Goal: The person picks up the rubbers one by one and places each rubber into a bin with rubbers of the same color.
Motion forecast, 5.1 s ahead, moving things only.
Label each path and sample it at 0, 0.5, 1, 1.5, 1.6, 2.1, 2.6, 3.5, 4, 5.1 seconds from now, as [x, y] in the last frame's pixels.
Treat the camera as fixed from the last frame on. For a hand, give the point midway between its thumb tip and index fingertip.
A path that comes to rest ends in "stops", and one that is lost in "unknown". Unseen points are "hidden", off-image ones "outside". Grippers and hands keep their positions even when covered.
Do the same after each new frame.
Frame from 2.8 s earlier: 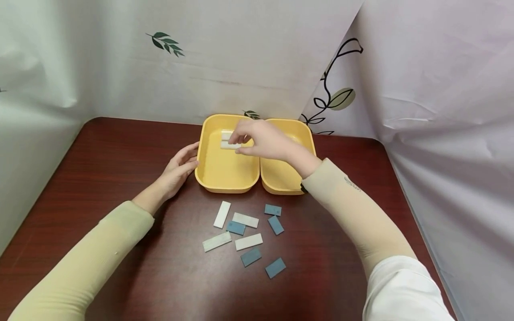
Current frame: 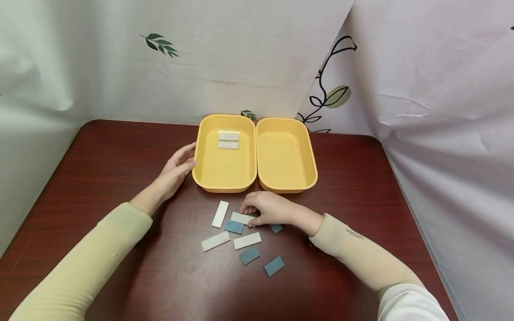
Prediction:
white rectangular rubber: [243, 219] [242, 219] [243, 219] [244, 212] [244, 209] [245, 187] [243, 164] [243, 139] [238, 132] [228, 144]
right hand: [240, 223] [240, 223] [240, 222] [240, 212] [240, 208] [243, 187] [243, 162] [242, 137] [236, 129] [228, 140]

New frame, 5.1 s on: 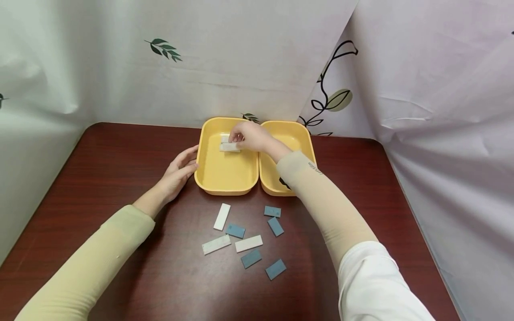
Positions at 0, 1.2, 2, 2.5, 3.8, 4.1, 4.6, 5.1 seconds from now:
right hand: [230, 142] [226, 152] [226, 153] [227, 153] [225, 156] [225, 156] [223, 152] [220, 143]

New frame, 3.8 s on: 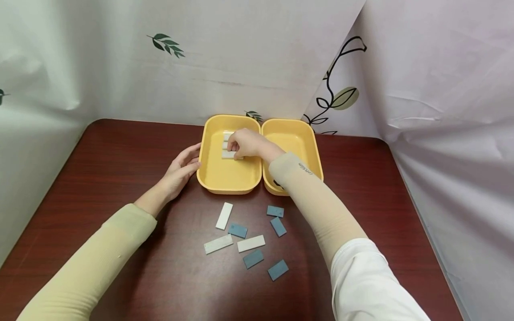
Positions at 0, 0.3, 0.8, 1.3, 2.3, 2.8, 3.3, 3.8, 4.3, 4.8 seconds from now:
right hand: [227, 154] [227, 155] [226, 150] [223, 141] [228, 170] [228, 201] [236, 221] [240, 235] [247, 243] [248, 243]

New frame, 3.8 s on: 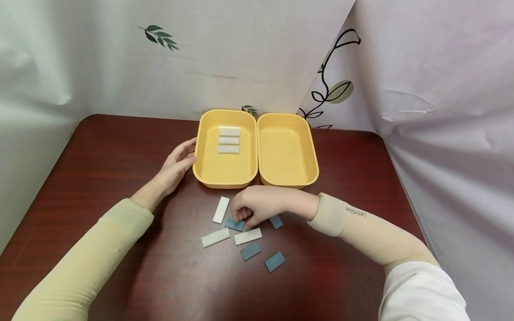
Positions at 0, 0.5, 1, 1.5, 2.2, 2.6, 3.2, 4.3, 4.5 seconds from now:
white rectangular rubber: [248, 236] [248, 236] [248, 236] [247, 236] [248, 237] [248, 238] [244, 237] [235, 194] [234, 187]
right hand: [236, 229] [243, 237] [244, 236] [246, 239] [246, 240] [246, 239] [241, 237] [234, 195] [233, 186]

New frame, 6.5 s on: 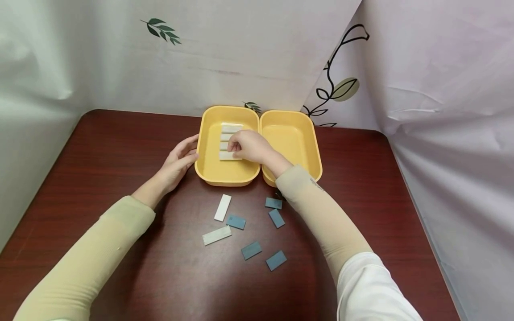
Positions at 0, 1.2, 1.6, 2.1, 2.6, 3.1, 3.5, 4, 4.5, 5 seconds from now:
right hand: [227, 153] [227, 152] [227, 154] [226, 157] [226, 157] [227, 157] [227, 156] [226, 156] [222, 150] [216, 158]

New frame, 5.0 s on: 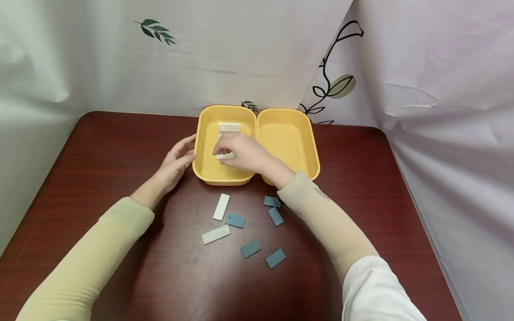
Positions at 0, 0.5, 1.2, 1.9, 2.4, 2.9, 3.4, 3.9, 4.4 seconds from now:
right hand: [213, 158] [207, 176] [205, 198] [210, 209] [212, 210] [213, 210] stops

